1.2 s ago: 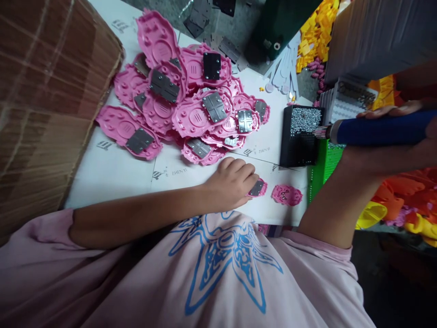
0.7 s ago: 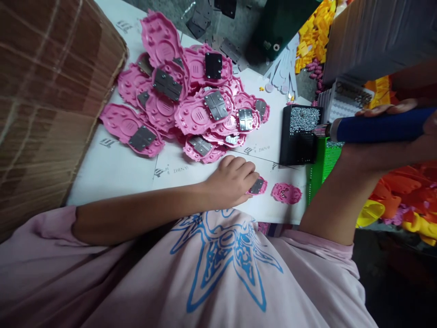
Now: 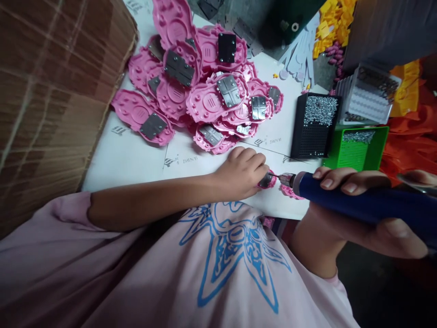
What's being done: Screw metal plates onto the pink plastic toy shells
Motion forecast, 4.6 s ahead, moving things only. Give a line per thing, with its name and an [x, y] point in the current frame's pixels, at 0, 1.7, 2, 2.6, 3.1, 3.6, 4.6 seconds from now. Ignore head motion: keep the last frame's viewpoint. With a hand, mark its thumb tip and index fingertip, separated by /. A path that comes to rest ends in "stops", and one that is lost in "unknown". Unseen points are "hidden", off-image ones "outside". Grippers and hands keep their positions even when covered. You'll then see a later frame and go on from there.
blue electric screwdriver: [358, 200] hidden [383, 218] [383, 283] [433, 287] outside outside
pink toy shell with metal plate: [264, 180] [263, 180] [262, 179] [203, 85] stops
pink toy shell: [292, 190] [292, 190] [292, 190] [292, 190] [292, 190] [286, 174] [352, 183]
left hand: [260, 186]/[264, 170] [259, 182]/[264, 169] [264, 188]/[266, 170] [226, 110]/[208, 56] [285, 196]/[295, 177] [268, 181]/[276, 162] [275, 5]/[272, 19]

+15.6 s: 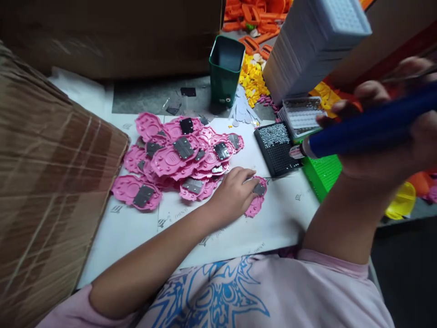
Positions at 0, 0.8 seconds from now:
left hand: [256, 192]/[261, 182] [256, 202]/[259, 179]

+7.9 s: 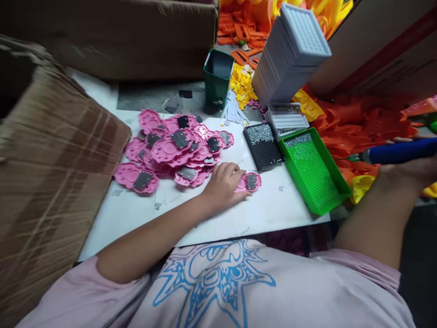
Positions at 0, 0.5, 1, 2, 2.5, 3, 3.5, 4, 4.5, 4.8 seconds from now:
pink toy shell: [247, 183] [248, 183] [249, 183] [254, 204] [252, 204] [247, 199] [243, 199] [254, 198] [199, 213] [158, 205]
gray metal plate: [251, 182] [252, 181] [255, 181] [256, 204] [253, 202] [248, 199] [244, 199] [257, 198] [203, 209] [162, 199]
left hand: [250, 194]/[245, 173] [253, 197]/[246, 173] [255, 204]/[245, 171] [258, 224]/[248, 190] [249, 206]/[244, 191] [251, 221]/[241, 183] [248, 220]/[242, 183] [256, 218]/[250, 185] [199, 219]/[193, 200] [158, 213]/[147, 200]

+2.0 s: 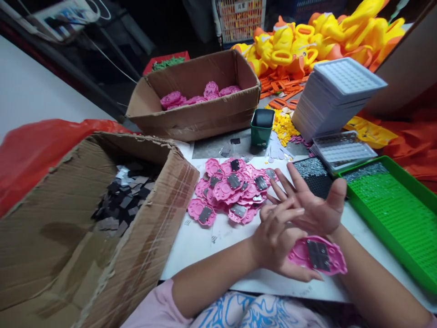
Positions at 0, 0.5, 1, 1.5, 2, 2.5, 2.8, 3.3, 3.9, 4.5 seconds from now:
pink toy shell: [316, 255] [312, 253] [306, 248] [301, 247] [315, 247] [251, 252] [216, 237] [230, 238] hidden hidden
gray metal plate: [318, 255] [314, 252] [307, 248] [302, 247] [318, 247] [253, 248] [218, 231] hidden hidden hidden
left hand: [325, 285]/[305, 236] [309, 255]/[300, 235] [316, 278]/[296, 227] [311, 276]/[297, 226] [322, 275]/[307, 229] [250, 259]/[244, 236] [214, 244]/[208, 230] [309, 174]/[309, 181] [302, 163]/[301, 166] [304, 162]/[302, 164]
right hand: [341, 181]/[287, 166] [342, 180]/[287, 168] [329, 184]/[280, 171] [329, 181]/[282, 166] [319, 179]/[288, 176] [280, 238]/[247, 233] [252, 286]/[220, 287] [264, 292]/[229, 285] [236, 272]/[230, 271] [235, 266]/[233, 270]

